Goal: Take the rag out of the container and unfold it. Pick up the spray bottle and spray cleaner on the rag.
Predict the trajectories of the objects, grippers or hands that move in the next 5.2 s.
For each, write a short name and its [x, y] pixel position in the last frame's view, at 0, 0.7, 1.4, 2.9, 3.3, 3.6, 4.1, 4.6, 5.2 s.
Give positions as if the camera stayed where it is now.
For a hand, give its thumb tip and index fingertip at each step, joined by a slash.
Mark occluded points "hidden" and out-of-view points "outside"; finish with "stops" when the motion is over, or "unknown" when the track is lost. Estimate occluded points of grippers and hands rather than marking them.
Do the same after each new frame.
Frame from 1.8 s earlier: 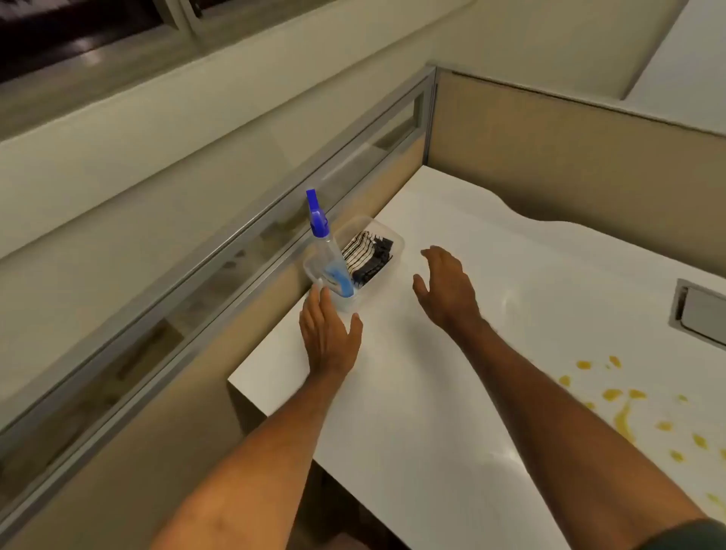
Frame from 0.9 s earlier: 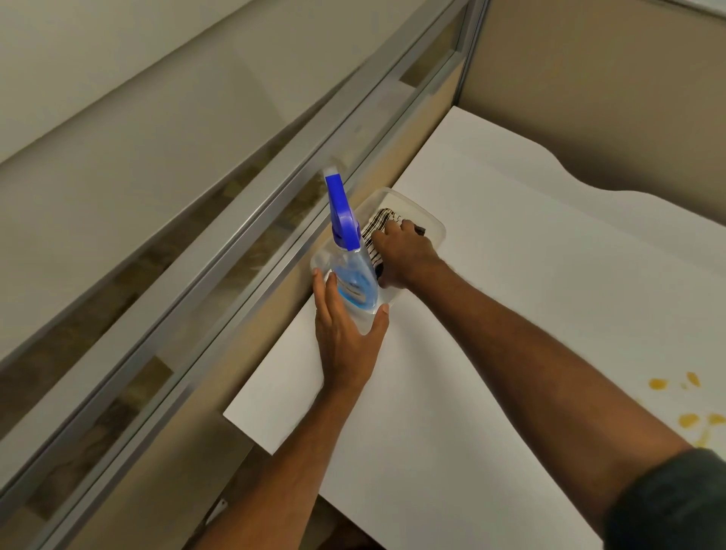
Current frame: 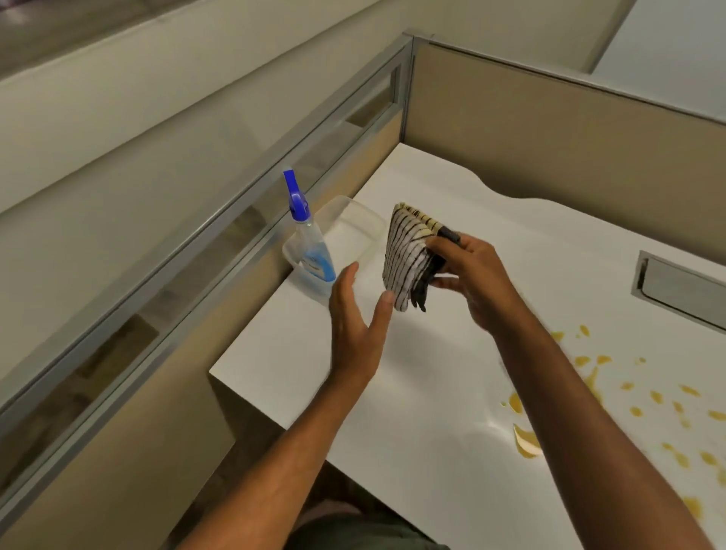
checked cloth rag with dark border: [411, 254] [489, 413] [409, 440] [282, 359] [276, 351] [265, 346] [279, 341] [283, 352] [277, 350]
spray bottle with blue nozzle: [309, 236] [309, 236] [309, 236] [309, 239] [308, 237] [329, 193] [356, 376] [344, 401] [352, 402]
left hand: [390, 292]/[361, 264] [414, 372]/[409, 352] [363, 377]/[428, 365] [239, 315]/[297, 310] [229, 311]/[289, 303] [216, 307]/[278, 296] [225, 303]/[283, 293] [231, 310]/[290, 304] [223, 313]/[281, 303]
right hand: [429, 238]/[419, 236] [555, 376]/[515, 373] [469, 401]/[453, 377] [287, 222]/[303, 196] [292, 213]/[305, 189] [314, 157]/[325, 130] [290, 319]/[291, 321] [267, 342]/[276, 344] [283, 335]/[291, 332]

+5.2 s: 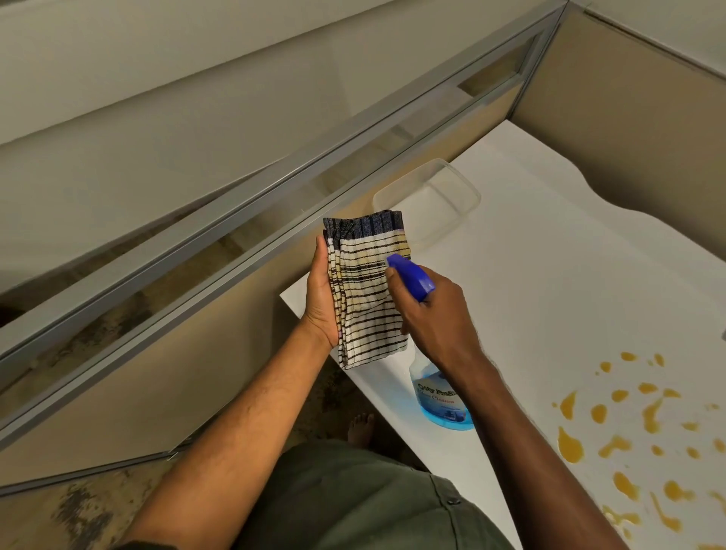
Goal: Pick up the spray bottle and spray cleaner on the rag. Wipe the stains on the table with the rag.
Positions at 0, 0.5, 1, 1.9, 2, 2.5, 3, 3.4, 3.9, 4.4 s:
checked cloth rag with dark border: [366, 288] [366, 285] [358, 270] [361, 269] [361, 271] [341, 289] [323, 322] [326, 327] [383, 348] [580, 462]
spray bottle with blue nozzle: [431, 354] [425, 347] [419, 379] [441, 371] [442, 365] [417, 278] [367, 234] [364, 233] [361, 249] [361, 249]
left hand: [327, 239]/[373, 246] [330, 234]/[377, 246] [323, 225]/[376, 229] [332, 223]/[384, 230] [332, 223]/[383, 231] [307, 241]/[352, 247] [286, 271]/[338, 273] [290, 276]/[340, 277] [359, 294]/[402, 303] [502, 372]/[520, 400]
right hand: [390, 273]/[392, 273] [387, 263]/[385, 269] [369, 315]/[374, 314] [403, 307]/[403, 311] [407, 300]/[406, 305] [406, 235]/[411, 231] [350, 196]/[361, 192] [339, 208]/[359, 186] [435, 335]/[435, 326] [600, 452]/[602, 430]

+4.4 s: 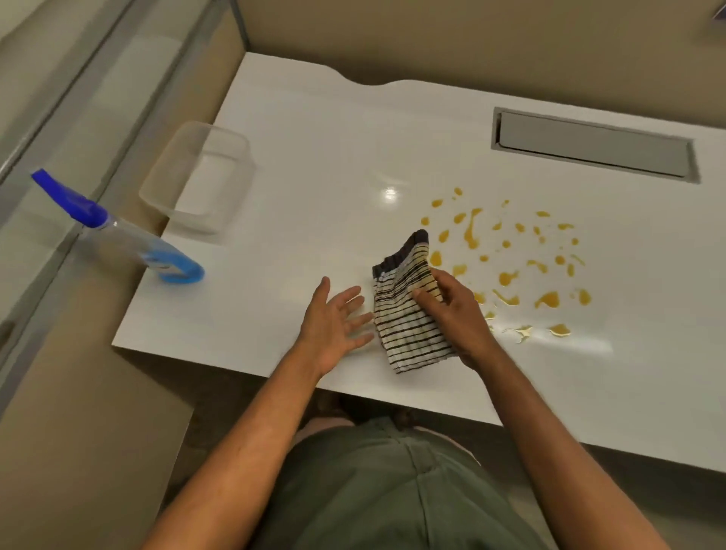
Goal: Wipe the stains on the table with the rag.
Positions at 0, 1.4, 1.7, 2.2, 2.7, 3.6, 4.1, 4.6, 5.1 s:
checked cloth rag with dark border: [410, 306] [441, 275] [457, 227] [464, 296] [445, 240] [449, 316] [476, 223] [507, 267] [439, 300]
left hand: [330, 277]/[364, 289] [375, 268]/[367, 247] [380, 259]/[372, 238] [391, 233]/[381, 213] stops
right hand: [415, 289]/[414, 271] [417, 286]/[415, 260] [433, 229]/[437, 209] [440, 307]/[440, 279] [421, 254]/[426, 232] [421, 330]/[423, 300] [446, 225]/[457, 206] [482, 265]/[488, 246] [417, 311]/[421, 283]

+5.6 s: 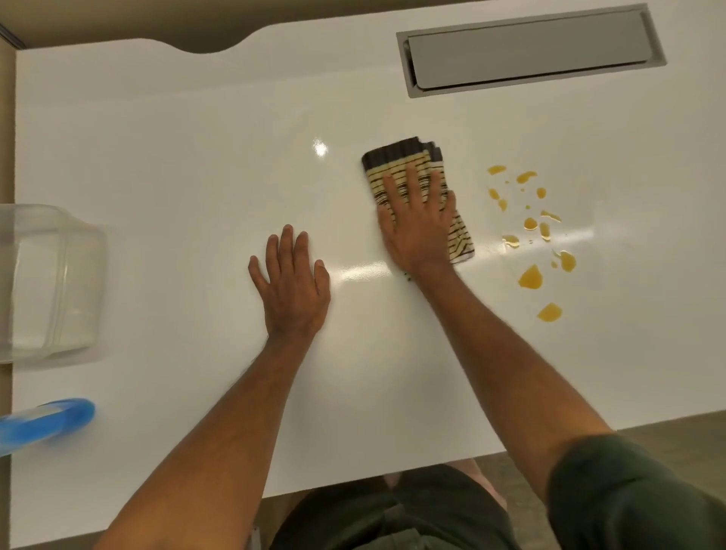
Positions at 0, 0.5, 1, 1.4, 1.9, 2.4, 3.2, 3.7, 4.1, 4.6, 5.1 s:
checked cloth rag with dark border: [416, 205] [574, 307] [503, 319] [597, 218] [508, 315] [562, 182] [621, 205] [562, 331] [518, 163] [466, 351] [406, 151]
left hand: [312, 264]/[295, 238] [346, 282]/[326, 253] [388, 284]/[362, 256] [388, 280]/[362, 255] [387, 280]/[362, 255] [386, 280]/[361, 255] [385, 280]/[361, 256] [377, 280]/[350, 252] [309, 282]/[278, 262] stops
right hand: [385, 206]/[394, 176] [541, 294]/[553, 265] [473, 337]/[470, 300] [566, 210]/[576, 185] [494, 335]/[488, 299] [529, 179]/[539, 154] [586, 198]/[596, 176] [535, 331]/[533, 293] [473, 164]/[483, 137] [445, 380]/[429, 345] [364, 166]/[368, 137]

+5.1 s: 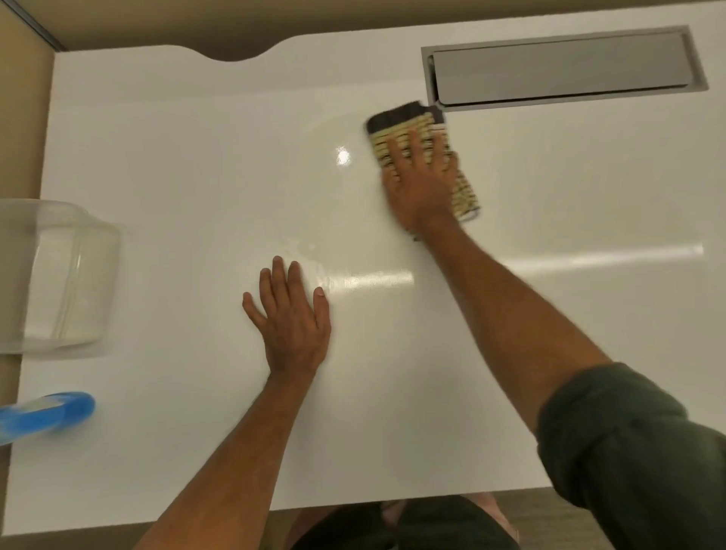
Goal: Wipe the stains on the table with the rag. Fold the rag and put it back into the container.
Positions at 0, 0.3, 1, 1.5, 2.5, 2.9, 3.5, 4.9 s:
checked cloth rag with dark border: [422, 167] [372, 342] [368, 270] [461, 292] [452, 356] [494, 350] [466, 379] [135, 363]
left hand: [309, 291]/[287, 269] [286, 295]/[267, 268] [260, 325]/[237, 298] [260, 324]/[237, 298] [273, 331]/[258, 305] [406, 353]/[401, 332] [427, 368]/[435, 344] [32, 408]/[77, 374]
right hand: [379, 180]/[384, 151] [343, 373]/[330, 338] [328, 293]/[331, 257] [430, 304]/[430, 268] [428, 377]/[421, 343] [526, 337]/[500, 323] [511, 358]/[495, 323] [153, 355]/[148, 307]

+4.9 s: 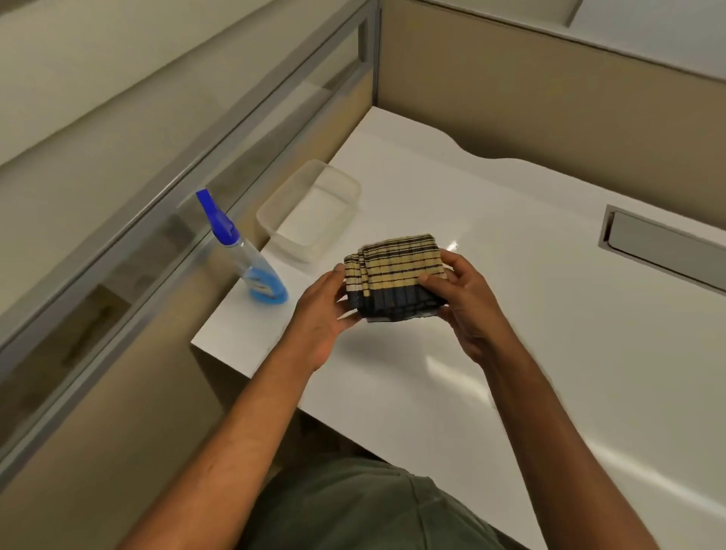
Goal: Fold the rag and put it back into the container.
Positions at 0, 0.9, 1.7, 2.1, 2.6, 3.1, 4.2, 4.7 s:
checked cloth rag with dark border: [394, 278] [305, 184] [309, 201] [306, 191] [301, 202] stops
spray bottle with blue nozzle: [246, 257] [246, 257] [246, 257] [246, 257] [246, 257] [246, 257] [295, 178] [288, 199]
left hand: [341, 268]/[359, 266] [307, 206]/[295, 202] [308, 206]/[303, 210] [318, 214]/[303, 205] [309, 348]/[301, 324] [281, 328]/[238, 308] [283, 318]/[248, 302] [284, 319]/[249, 303]
right hand: [421, 276]/[425, 253] [326, 173]/[328, 159] [320, 197]/[322, 182] [341, 189]/[337, 182] [341, 273]/[339, 259] [252, 281]/[270, 237] [275, 190]/[290, 171] [272, 214]/[286, 193]

